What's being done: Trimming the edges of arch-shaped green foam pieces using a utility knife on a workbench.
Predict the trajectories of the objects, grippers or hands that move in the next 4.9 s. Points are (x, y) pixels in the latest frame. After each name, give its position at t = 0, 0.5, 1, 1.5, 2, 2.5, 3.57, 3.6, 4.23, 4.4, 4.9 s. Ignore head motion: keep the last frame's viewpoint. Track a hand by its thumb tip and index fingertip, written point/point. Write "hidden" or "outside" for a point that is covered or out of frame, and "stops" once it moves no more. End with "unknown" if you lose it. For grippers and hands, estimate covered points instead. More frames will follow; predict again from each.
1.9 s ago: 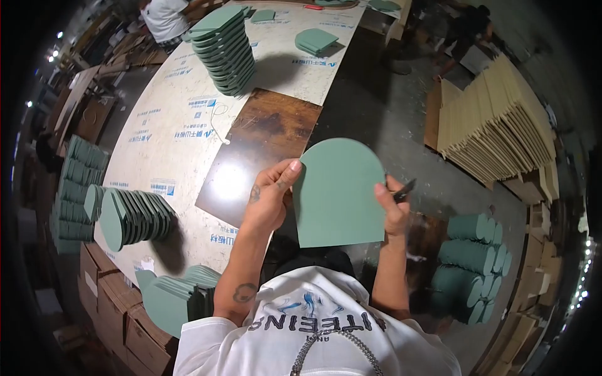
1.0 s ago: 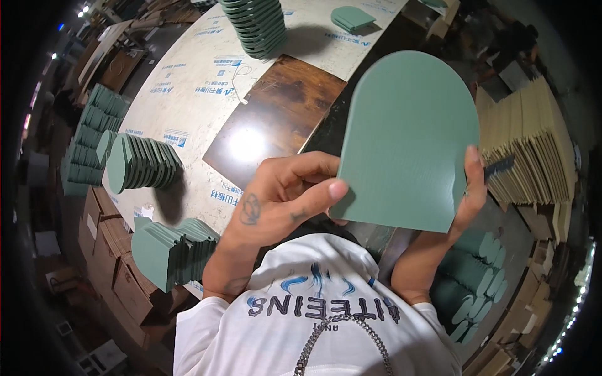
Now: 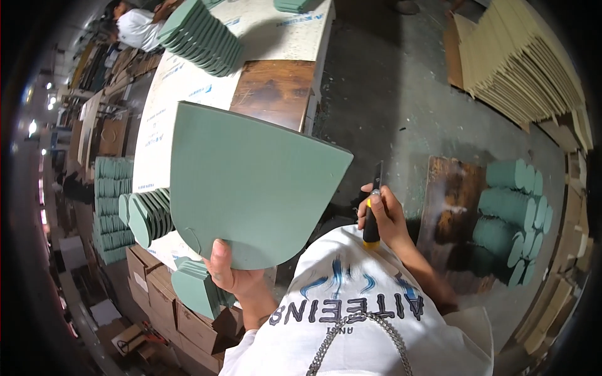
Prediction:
green arch-shaped piece: (252, 183) (261, 187) (267, 185) (260, 186) (278, 183) (337, 177) (331, 215) (335, 214) (336, 219) (331, 200) (319, 179)
yellow and black utility knife: (373, 211) (352, 228) (375, 193) (395, 158) (412, 126) (428, 170) (423, 208) (422, 207) (419, 185) (426, 164) (408, 174)
left hand: (213, 249)/(217, 221) (219, 248)/(233, 216) (227, 234)/(235, 205) (229, 235)/(233, 209) (238, 223)/(247, 196) (271, 211)/(274, 183) (302, 190)/(274, 155) (315, 196)/(301, 161) (248, 200)/(263, 204) (279, 220)/(287, 208) (287, 222)/(273, 194)
right hand: (373, 195)/(364, 192) (331, 238)/(359, 224) (372, 184)/(397, 184) (373, 164)/(396, 171) (385, 124)/(400, 139) (397, 181)/(382, 159) (376, 220)/(376, 211) (383, 223)/(383, 213) (389, 196)/(386, 195) (394, 172)/(388, 175) (373, 175)/(362, 172)

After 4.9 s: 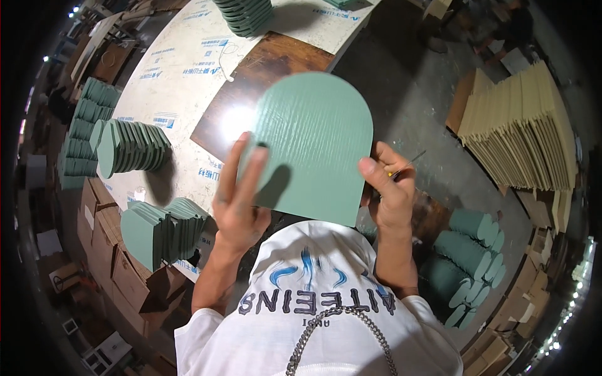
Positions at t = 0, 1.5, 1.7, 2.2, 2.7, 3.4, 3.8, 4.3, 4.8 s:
green arch-shaped piece: (310, 149) (137, 168) (146, 132) (324, 16) (357, 4) (323, 4) (182, 161) (110, 219) (128, 251)
yellow and black utility knife: (397, 171) (208, 169) (243, 156) (394, 65) (395, 44) outside (267, 51) (145, 174) (140, 209)
left hand: (262, 184)/(262, 147) (146, 214)/(158, 193) (145, 189)/(160, 166) (263, 71)/(278, 67) (342, 48)/(342, 58) (288, 44)/(290, 51) (179, 218)/(178, 211) (98, 252)/(87, 242) (120, 264)/(123, 257)
right hand: (364, 160)/(353, 157) (199, 146)/(191, 155) (221, 148)/(213, 138) (364, 53)/(358, 58) (390, 26)/(386, 30) outside (231, 34)/(243, 42) (126, 184)/(141, 205) (128, 231)/(135, 223)

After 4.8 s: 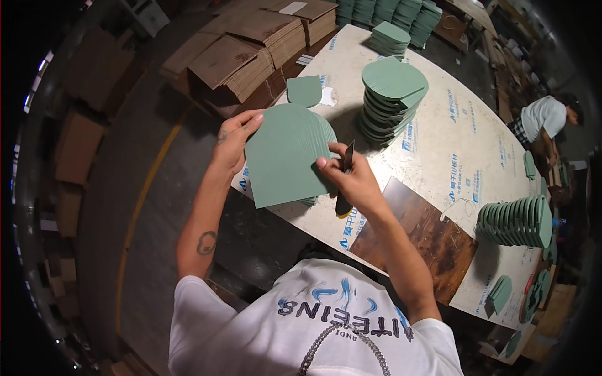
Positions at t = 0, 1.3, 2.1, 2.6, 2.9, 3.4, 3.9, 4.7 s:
green arch-shaped piece: (290, 155) (322, 147) stops
yellow and black utility knife: (345, 179) (414, 321) (407, 331) (371, 335) (381, 327) (399, 308) (396, 309) (393, 297)
green arch-shaped piece: (546, 223) (542, 223) (551, 188) (405, 263) (409, 272) (404, 271) stops
left hand: (262, 115)/(270, 114) (532, 247)/(541, 233) (557, 218)/(554, 206) (401, 275)/(390, 283) (421, 273)/(426, 261) stops
right hand: (318, 160)/(322, 154) (425, 311)/(419, 305) (421, 327)/(421, 321) (383, 337)/(380, 327) (393, 323)/(389, 320) (401, 307)/(399, 310) (395, 313)/(389, 314) (393, 289)/(397, 289)

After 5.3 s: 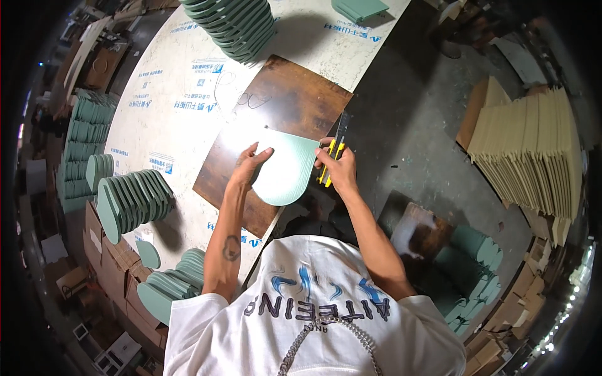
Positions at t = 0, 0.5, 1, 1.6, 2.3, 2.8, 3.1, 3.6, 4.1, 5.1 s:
yellow and black utility knife: (333, 156) (348, 199) (336, 202) (333, 195) (328, 208) (321, 186) (341, 171) (365, 109) (377, 133) (329, 187)
green arch-shaped piece: (284, 166) (288, 164) (291, 164) (293, 163) (296, 167) (292, 162) (304, 156) (335, 74) (337, 67) (337, 67)
green arch-shaped piece: outside outside outside outside outside outside outside outside outside (287, 162)
left hand: (268, 146)/(269, 145) (311, 185)/(307, 160) (301, 155)/(285, 140) (301, 156)/(285, 140) (295, 157)/(282, 142) (292, 151)/(277, 137) (303, 144)/(286, 140) (192, 12)/(173, 23) (143, 18)/(150, 19) (297, 154)/(283, 140)
right hand: (317, 150)/(320, 144) (342, 193)/(347, 185) (329, 194)/(335, 201) (328, 199)/(336, 195) (327, 210)/(331, 205) (311, 177)/(317, 172) (333, 157)/(338, 155) (359, 98)/(359, 98) (370, 118)/(370, 118) (324, 186)/(329, 186)

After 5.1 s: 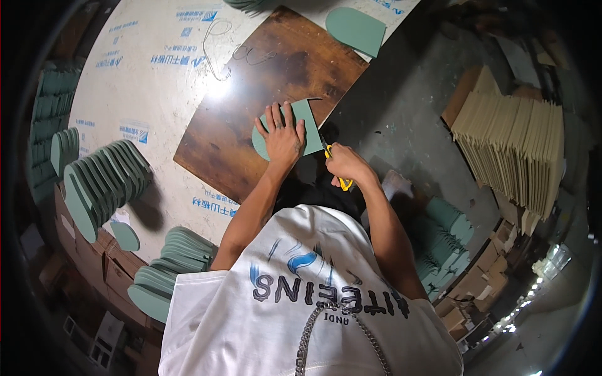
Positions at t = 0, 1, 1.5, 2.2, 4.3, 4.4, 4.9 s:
yellow and black utility knife: (335, 162) (329, 163) (327, 165) (348, 138) (326, 163) (335, 151) (395, 85)
green arch-shaped piece: (290, 131) (290, 131) (292, 131) (292, 118) (298, 132) (303, 130) (360, 44)
left hand: (300, 122)/(285, 105) (302, 122)/(287, 105) (297, 121)/(282, 104) (283, 139)/(288, 112) (302, 127)/(287, 106) (298, 116)/(277, 105) (304, 39)/(317, 43)
right hand: (331, 161)/(334, 159) (327, 171)/(335, 166) (317, 161)/(322, 149) (339, 126)/(338, 125) (317, 155)/(321, 151) (326, 141)/(326, 141) (390, 70)/(391, 71)

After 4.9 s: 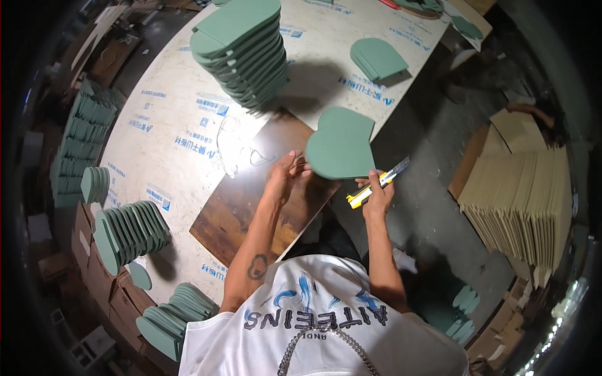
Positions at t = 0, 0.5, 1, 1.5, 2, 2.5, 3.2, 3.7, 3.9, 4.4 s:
yellow and black utility knife: (376, 185) (366, 172) (380, 181) (373, 225) (351, 262) (330, 264) (324, 268) (320, 260) (318, 260) (316, 257)
green arch-shaped piece: (339, 154) (350, 130) (349, 135) stops
green arch-shaped piece: (233, 23) (248, 17) (218, 34) (180, 111) (281, 213) (277, 230) (286, 236) stops
left hand: (291, 152)/(304, 153) (258, 8)/outside outside (114, 109)/(122, 104) (254, 229)/(256, 229) (290, 226)/(279, 209) (294, 228)/(281, 213) stops
right hand: (371, 171)/(373, 171) (358, 164)/(363, 164) (373, 173)/(373, 171) (371, 208)/(371, 207) (347, 251)/(347, 250) (324, 261)/(327, 255) (319, 264)/(324, 265) (319, 266)/(326, 262) (318, 265)/(323, 261) (316, 264)/(320, 261)

